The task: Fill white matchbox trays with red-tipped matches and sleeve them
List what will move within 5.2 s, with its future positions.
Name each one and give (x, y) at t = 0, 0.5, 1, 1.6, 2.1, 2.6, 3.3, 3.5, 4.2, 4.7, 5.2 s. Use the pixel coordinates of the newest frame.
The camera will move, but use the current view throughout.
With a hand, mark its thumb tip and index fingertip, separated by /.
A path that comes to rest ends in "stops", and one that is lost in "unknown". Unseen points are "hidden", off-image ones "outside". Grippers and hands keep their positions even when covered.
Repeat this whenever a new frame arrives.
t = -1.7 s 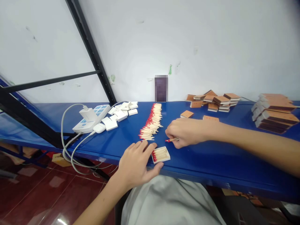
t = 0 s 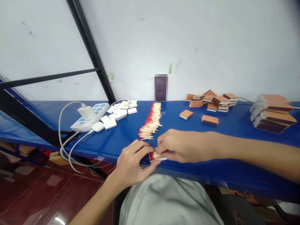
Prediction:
orange matchbox sleeve: (186, 114) (186, 114) (186, 114) (186, 114) (183, 118) (181, 122) (172, 149) (170, 152) (156, 165) (291, 101) (285, 103)
left hand: (157, 160)/(156, 154) (159, 160)/(156, 155) (159, 160)/(157, 154) (159, 162)/(158, 154) (159, 162)/(158, 152) (159, 161)/(159, 153) (160, 163)/(157, 149) (160, 174)/(158, 153) (156, 190)/(155, 143) (113, 134)/(120, 128) unknown
right hand: (164, 156)/(172, 163) (164, 157)/(173, 161) (163, 154)/(169, 157) (159, 156)/(161, 151) (177, 119)/(175, 116) (187, 123)/(176, 121) (177, 154)/(175, 149) (176, 158)/(175, 154) (161, 177)/(158, 164) (284, 105)/(284, 100) (289, 102)/(288, 100)

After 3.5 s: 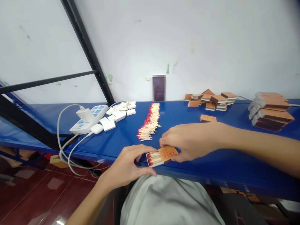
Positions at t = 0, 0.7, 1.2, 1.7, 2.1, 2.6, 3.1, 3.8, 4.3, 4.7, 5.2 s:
orange matchbox sleeve: (168, 153) (154, 166) (287, 98) (280, 101) (279, 106) stops
orange matchbox sleeve: (208, 119) (208, 119) (208, 119) (208, 119) (208, 117) (205, 117) (186, 124) stops
white matchbox tray: (109, 125) (109, 125) (109, 125) (110, 123) (111, 121) (147, 148) (148, 155) stops
left hand: (158, 175)/(156, 154) (155, 192)/(153, 144) (111, 136)/(118, 130) unknown
right hand: (174, 159)/(173, 154) (160, 178)/(157, 165) (280, 103)/(280, 98) (285, 100)/(284, 98) (211, 119)/(207, 114) (202, 114)/(203, 110) (182, 129)/(181, 126) (155, 141)/(149, 139) (156, 142)/(151, 143) stops

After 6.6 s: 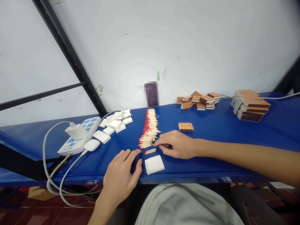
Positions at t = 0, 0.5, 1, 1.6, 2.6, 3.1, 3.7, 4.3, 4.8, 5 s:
left hand: (139, 160)/(141, 152) (139, 160)/(140, 150) (139, 160)/(142, 150) (139, 161)/(143, 148) (137, 159)/(139, 147) (139, 161)/(142, 150) (138, 159)/(139, 148) stops
right hand: (161, 148)/(154, 149) (160, 148)/(154, 148) (161, 148)/(154, 149) (160, 148)/(154, 150) (159, 153)/(150, 152) (159, 151)/(150, 150) (159, 151)/(148, 145) (159, 152)/(149, 148) stops

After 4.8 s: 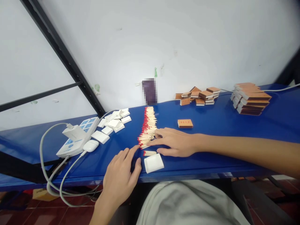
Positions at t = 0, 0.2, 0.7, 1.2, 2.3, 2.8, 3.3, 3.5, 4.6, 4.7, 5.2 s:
right hand: (158, 151)/(146, 146) (158, 150)/(148, 146) (159, 150)/(149, 147) (159, 148)/(151, 147) (160, 148)/(155, 150) (160, 148)/(153, 149) (159, 147)/(151, 145) (159, 147)/(151, 144) (160, 147)/(153, 148) stops

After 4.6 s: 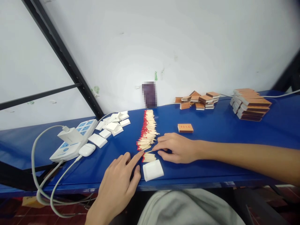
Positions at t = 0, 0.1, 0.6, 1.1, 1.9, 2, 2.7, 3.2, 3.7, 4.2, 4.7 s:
white matchbox tray: (153, 170) (153, 170) (153, 170) (153, 170) (149, 177) (148, 177) (144, 176) (155, 173) stops
small bunch of red-tipped matches: (149, 157) (149, 157) (149, 157) (149, 157) (149, 157) (148, 158) (154, 157) (159, 154) (158, 155) stops
left hand: (136, 166)/(143, 153) (137, 166)/(143, 153) (137, 167)/(143, 154) (138, 167)/(141, 153) (143, 186)/(144, 173) (143, 186)/(144, 167) (144, 182)/(142, 169) (156, 180)/(151, 171) stops
right hand: (160, 153)/(152, 153) (160, 153)/(153, 154) (160, 153)/(153, 153) (160, 153)/(153, 153) (155, 160)/(156, 158) (153, 164)/(157, 159) (157, 159)/(159, 159) (165, 155)/(168, 158) (163, 153)/(167, 155) stops

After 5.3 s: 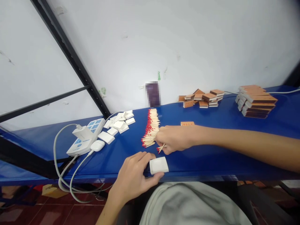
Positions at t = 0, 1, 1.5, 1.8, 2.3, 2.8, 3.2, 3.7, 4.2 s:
small bunch of red-tipped matches: (161, 148) (161, 145) (156, 161) (156, 162) (156, 164) (158, 163) (157, 163) (157, 165) (155, 164)
right hand: (168, 151)/(171, 151) (165, 145)/(169, 149) (162, 163)/(167, 166) (162, 162)/(168, 165) (164, 165)/(171, 170) (163, 149)/(167, 151) (164, 149)/(167, 148) (159, 161)/(159, 164) (163, 165)/(170, 167)

